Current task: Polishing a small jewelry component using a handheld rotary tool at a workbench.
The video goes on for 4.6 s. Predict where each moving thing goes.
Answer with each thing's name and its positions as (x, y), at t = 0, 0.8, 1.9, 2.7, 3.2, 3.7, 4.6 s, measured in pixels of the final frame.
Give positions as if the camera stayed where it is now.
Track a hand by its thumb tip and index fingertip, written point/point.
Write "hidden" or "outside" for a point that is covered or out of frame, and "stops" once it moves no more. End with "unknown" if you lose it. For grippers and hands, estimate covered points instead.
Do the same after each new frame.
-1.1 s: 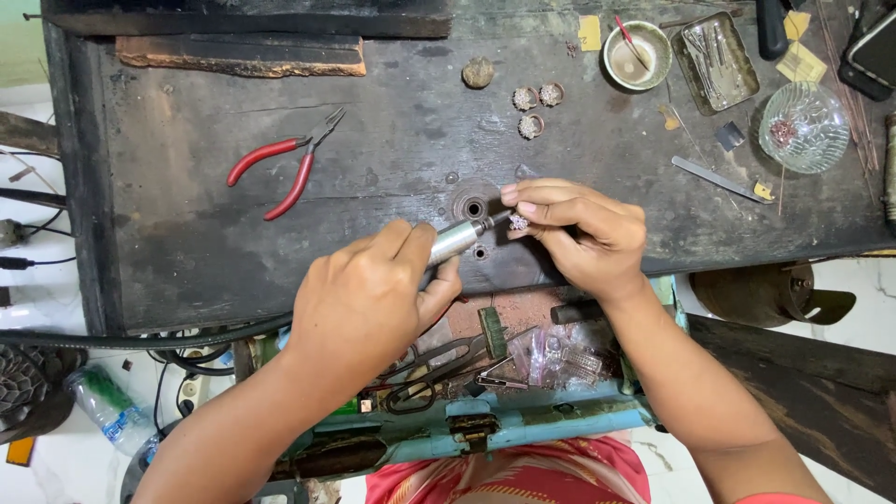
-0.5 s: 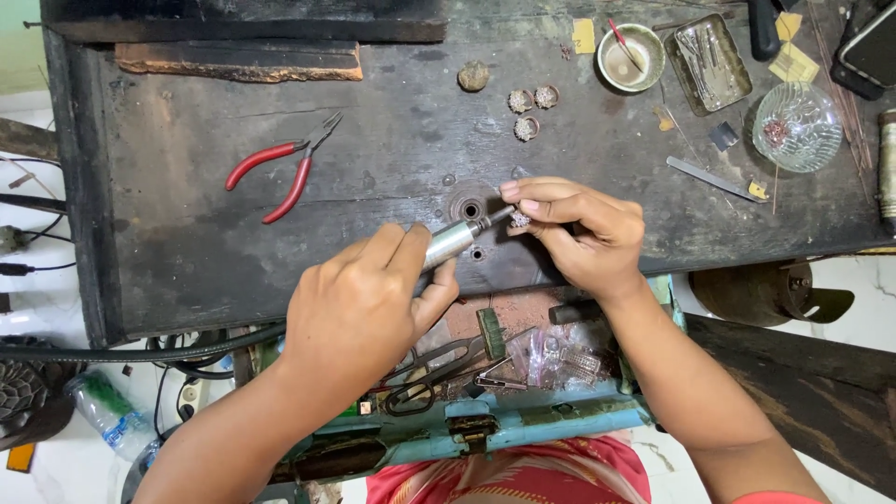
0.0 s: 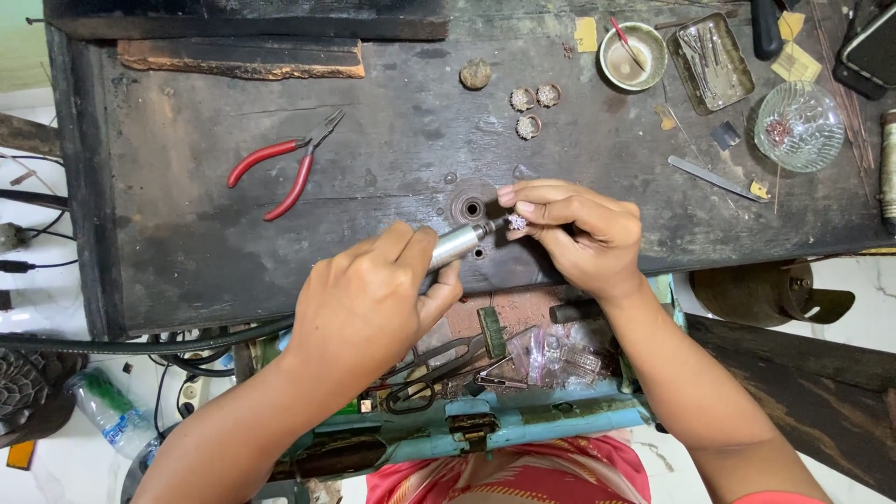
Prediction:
silver rotary tool handpiece: (451, 245) (427, 189) (433, 193) (438, 199) (449, 250) (458, 250) (448, 249)
ring with flower-shaped cluster: (517, 223) (543, 192) (545, 209) (546, 182) (530, 201) (527, 202) (521, 209)
left hand: (451, 266)/(424, 258) (420, 214)/(404, 189) (425, 218)/(410, 193) (450, 221)/(426, 207) (461, 267)/(441, 253) (471, 268)/(448, 249) (462, 266)/(442, 246)
right hand: (513, 220)/(522, 219) (547, 190)/(553, 176) (546, 215)/(561, 192) (536, 205)/(559, 170) (521, 220)/(538, 197) (526, 220)/(544, 191) (523, 222)/(538, 196)

